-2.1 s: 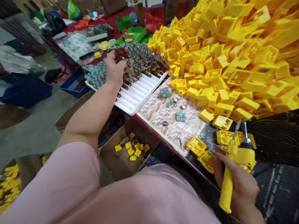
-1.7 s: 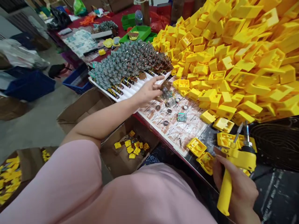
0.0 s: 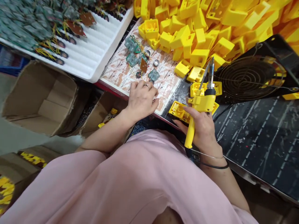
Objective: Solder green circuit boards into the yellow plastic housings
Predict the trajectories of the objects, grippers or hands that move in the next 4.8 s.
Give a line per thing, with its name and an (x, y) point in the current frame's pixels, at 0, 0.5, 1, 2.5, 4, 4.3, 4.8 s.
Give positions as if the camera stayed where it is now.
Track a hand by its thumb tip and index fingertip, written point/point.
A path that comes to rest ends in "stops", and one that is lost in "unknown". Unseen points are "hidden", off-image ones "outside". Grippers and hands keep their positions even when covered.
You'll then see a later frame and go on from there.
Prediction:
yellow soldering gun: (200, 107) (209, 111) (260, 144) (225, 149) (211, 139) (205, 137) (224, 137)
left hand: (158, 98)/(156, 97) (160, 104)/(160, 107) (164, 105)/(163, 107) (166, 105)/(163, 105) (166, 101)/(165, 103) stops
right hand: (177, 118)/(183, 107) (183, 123)/(189, 109) (277, 147)/(271, 126) (206, 139)/(215, 145) (199, 133)/(208, 135) (190, 132)/(199, 137) (212, 135)/(231, 126)

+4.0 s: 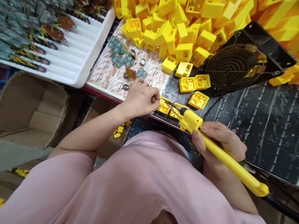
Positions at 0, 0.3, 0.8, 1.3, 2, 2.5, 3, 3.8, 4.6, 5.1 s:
yellow soldering gun: (202, 133) (196, 131) (214, 129) (217, 114) (187, 98) (197, 105) (182, 99) (192, 100) (193, 102) (195, 105)
yellow plastic housing: (164, 106) (164, 106) (164, 106) (164, 106) (164, 106) (154, 104) hidden hidden hidden hidden
yellow plastic housing: (177, 111) (177, 111) (177, 111) (177, 111) (175, 112) (179, 113) (163, 109) (170, 107) stops
green circuit board with wires: hidden hidden hidden (148, 108) (148, 108) (141, 103) hidden hidden hidden hidden
green circuit board with wires: (141, 74) (141, 74) (141, 74) (141, 74) (141, 74) (141, 74) (140, 71) (143, 103) hidden hidden
left hand: (156, 100)/(156, 102) (157, 100)/(156, 102) (157, 100)/(156, 102) (128, 82)/(132, 82) (130, 73)/(127, 61) (134, 99)/(141, 102) (142, 78)/(143, 63) (136, 101)/(142, 108) (150, 96)/(151, 93) (155, 99)/(155, 103)
right hand: (191, 128)/(199, 129) (182, 127)/(190, 132) (204, 128)/(220, 117) (190, 123)/(193, 114) (167, 117)/(170, 103) (177, 118)/(181, 110) (166, 113)/(164, 102) (169, 115)/(174, 102) (170, 118)/(176, 105) (172, 117)/(177, 106)

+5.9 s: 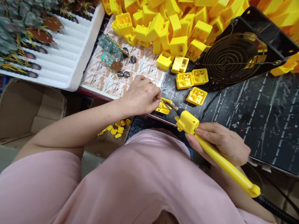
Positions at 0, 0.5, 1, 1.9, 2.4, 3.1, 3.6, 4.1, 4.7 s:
yellow soldering gun: (199, 134) (206, 137) (207, 134) (199, 140) (215, 121) (235, 97) (216, 98) (209, 98) (188, 94)
yellow plastic housing: (164, 106) (164, 106) (164, 106) (164, 106) (164, 106) (146, 112) hidden hidden hidden
yellow plastic housing: (197, 96) (197, 96) (197, 96) (197, 96) (197, 96) (197, 96) (189, 102) (185, 104) (171, 107)
yellow plastic housing: (185, 81) (185, 81) (185, 81) (185, 81) (185, 81) (185, 81) (185, 81) (160, 97) (161, 102)
left hand: (157, 99)/(155, 101) (157, 97)/(155, 100) (155, 98)/(155, 97) (157, 103)/(154, 106) (156, 103)/(154, 106) (144, 117)/(156, 107) (167, 89)/(174, 82) (158, 108)/(167, 87) (159, 108)/(155, 89)
right hand: (187, 132)/(192, 134) (196, 137)/(200, 138) (196, 132)/(210, 118) (189, 141)/(195, 144) unknown

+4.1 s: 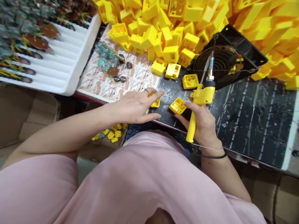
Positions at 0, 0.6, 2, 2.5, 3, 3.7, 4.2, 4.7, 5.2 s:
yellow soldering gun: (199, 101) (180, 97) (170, 95) (189, 105) (243, 125) (190, 129) (203, 128) (201, 124) (199, 122)
yellow plastic housing: (178, 106) (166, 110) (165, 106) (168, 108) stops
brown-backed circuit board with wires: (113, 72) (113, 72) (133, 111) hidden hidden hidden hidden (140, 110) hidden
left hand: (154, 111)/(161, 91) (155, 111)/(151, 93) (133, 104)/(138, 100) (141, 99)/(140, 101) (148, 101)/(149, 103) (148, 101)/(148, 102) (149, 100)/(148, 102) (145, 100)/(147, 86) (151, 97)/(152, 100)
right hand: (178, 116)/(183, 104) (166, 111)/(166, 101) (156, 107)/(155, 99) (168, 113)/(167, 107) outside/(267, 115) (177, 130)/(186, 131) (190, 126)/(196, 129) (193, 121)/(208, 108) (191, 121)/(203, 110)

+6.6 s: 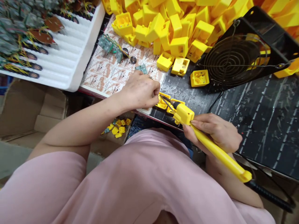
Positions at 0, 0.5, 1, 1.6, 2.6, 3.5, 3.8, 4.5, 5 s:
yellow soldering gun: (192, 124) hidden hidden (203, 102) (239, 134) (195, 135) (202, 136) (204, 131) (193, 129)
left hand: (155, 96)/(155, 98) (154, 96)/(153, 97) (158, 98)/(162, 89) (129, 89)/(136, 84) (150, 100)/(152, 101) (154, 100)/(152, 102) (154, 100)/(152, 101) (154, 97)/(154, 100) (155, 97)/(154, 99)

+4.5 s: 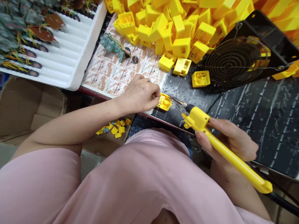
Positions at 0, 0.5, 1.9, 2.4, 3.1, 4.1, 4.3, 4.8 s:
yellow soldering gun: (206, 131) (195, 128) (223, 82) (204, 100) (200, 99) (177, 96) (180, 95) (213, 112)
yellow plastic housing: (201, 79) (201, 79) (201, 79) (186, 103) (184, 106) (168, 104) (169, 105) (174, 109)
yellow plastic housing: (182, 67) (182, 67) (182, 67) (182, 67) (165, 95) (162, 102) stops
green circuit board with wires: hidden hidden hidden hidden hidden (119, 29) (109, 11) hidden
left hand: (156, 97)/(155, 99) (157, 97)/(156, 98) (158, 100)/(154, 89) (169, 75)/(173, 72) (161, 99)/(169, 87) outside/(122, 12) outside (151, 98)/(152, 99)
right hand: (194, 129)/(208, 120) (183, 128)/(191, 130) (196, 96)/(200, 90) (190, 111)/(188, 106) (177, 111)/(183, 102) (162, 109)/(163, 101) (163, 109)/(165, 97) (186, 122)/(190, 111)

